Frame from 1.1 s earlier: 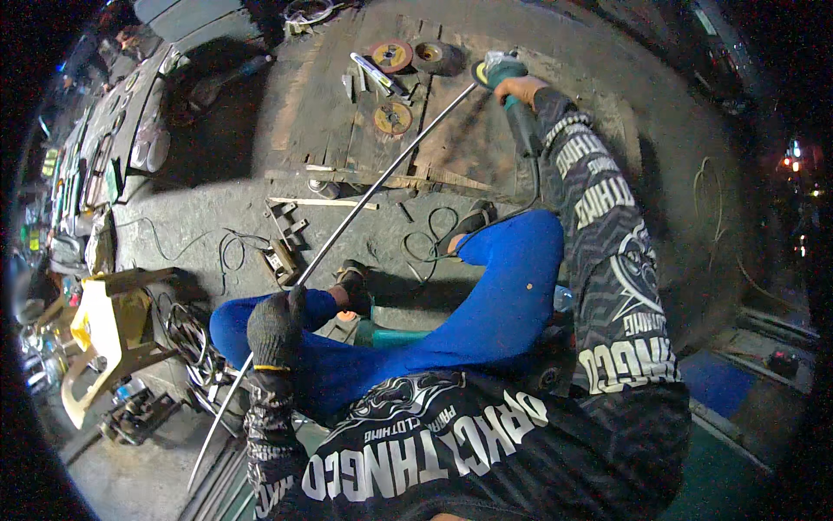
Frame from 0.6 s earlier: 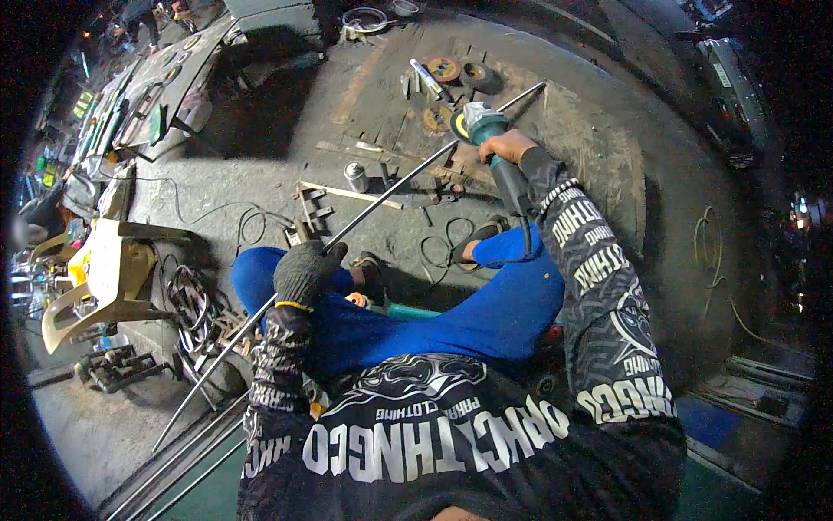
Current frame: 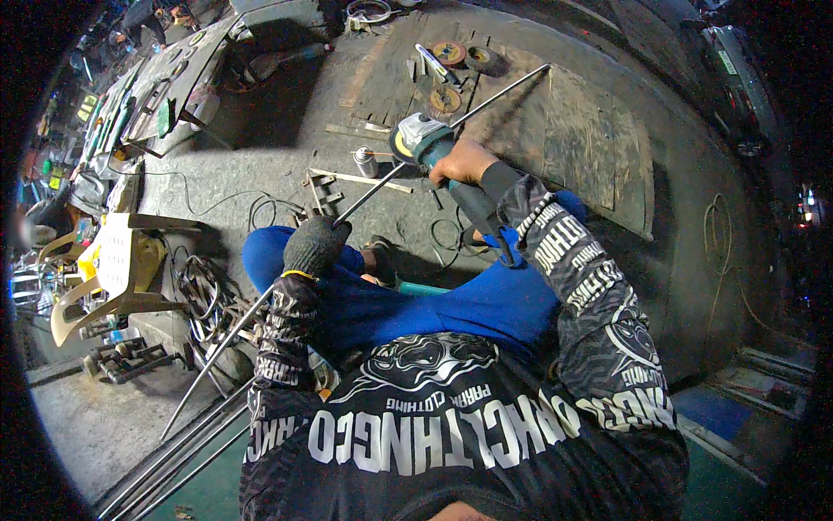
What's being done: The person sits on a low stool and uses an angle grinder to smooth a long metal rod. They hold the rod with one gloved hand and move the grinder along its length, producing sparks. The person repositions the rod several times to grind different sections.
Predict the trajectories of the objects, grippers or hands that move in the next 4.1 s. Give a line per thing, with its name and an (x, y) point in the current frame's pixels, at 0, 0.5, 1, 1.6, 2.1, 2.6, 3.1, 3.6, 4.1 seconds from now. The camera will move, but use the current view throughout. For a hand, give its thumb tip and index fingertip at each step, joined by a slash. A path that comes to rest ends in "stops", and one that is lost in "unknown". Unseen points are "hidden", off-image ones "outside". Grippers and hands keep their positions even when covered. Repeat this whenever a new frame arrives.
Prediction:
teal angle grinder: (456, 176) (432, 186) (436, 187) (478, 162) (513, 153) (538, 123) (564, 99) (580, 91) (575, 83)
long metal rod: (362, 201) (355, 202) (353, 201) (370, 187) (374, 191) (385, 180) (397, 175) stops
left hand: (345, 230)/(331, 234) (346, 226)/(335, 232) (344, 229)/(335, 229) (347, 225)/(332, 231) (341, 242)/(325, 247) (334, 234)/(318, 247) (334, 230)/(317, 245) (330, 232)/(318, 241) (327, 230)/(313, 242)
right hand: (435, 182)/(454, 169) (415, 197)/(433, 186) (420, 202)/(438, 189) (456, 175)/(476, 165) (491, 156)/(505, 151) (518, 122)/(528, 123) (551, 92)/(549, 96) (561, 77)/(561, 78) (561, 74)/(557, 73)

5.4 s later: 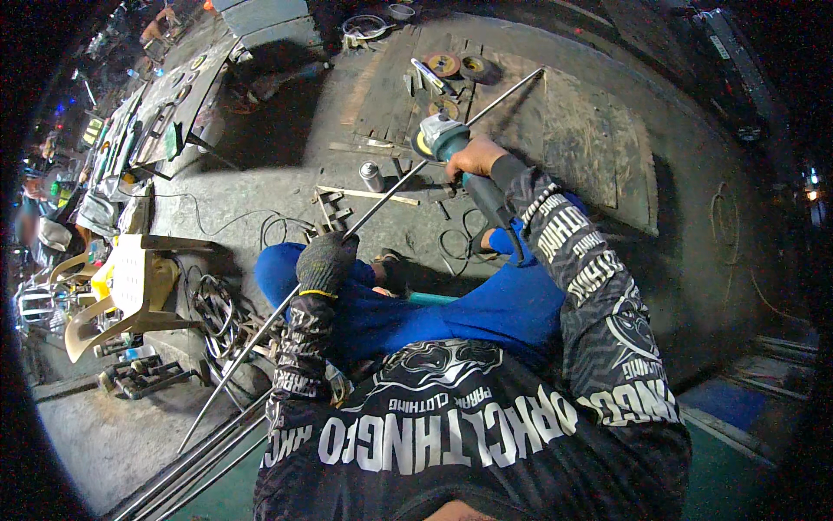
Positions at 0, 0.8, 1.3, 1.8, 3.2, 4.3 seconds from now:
teal angle grinder: (471, 172) (433, 208) (476, 179) (528, 142) (572, 82) (505, 161)
long metal rod: (375, 208) (364, 217) (375, 208) (383, 206) (415, 182) (370, 230)
left hand: (355, 240)/(343, 246) (356, 238)/(343, 243) (356, 242)/(343, 247) (354, 248)/(342, 251) (340, 257)/(331, 264) (353, 256)/(345, 265)
right hand: (450, 178)/(465, 169) (418, 222)/(439, 205) (457, 188)/(478, 179) (509, 148)/(517, 143) (565, 86)/(563, 89) (488, 166)/(495, 163)

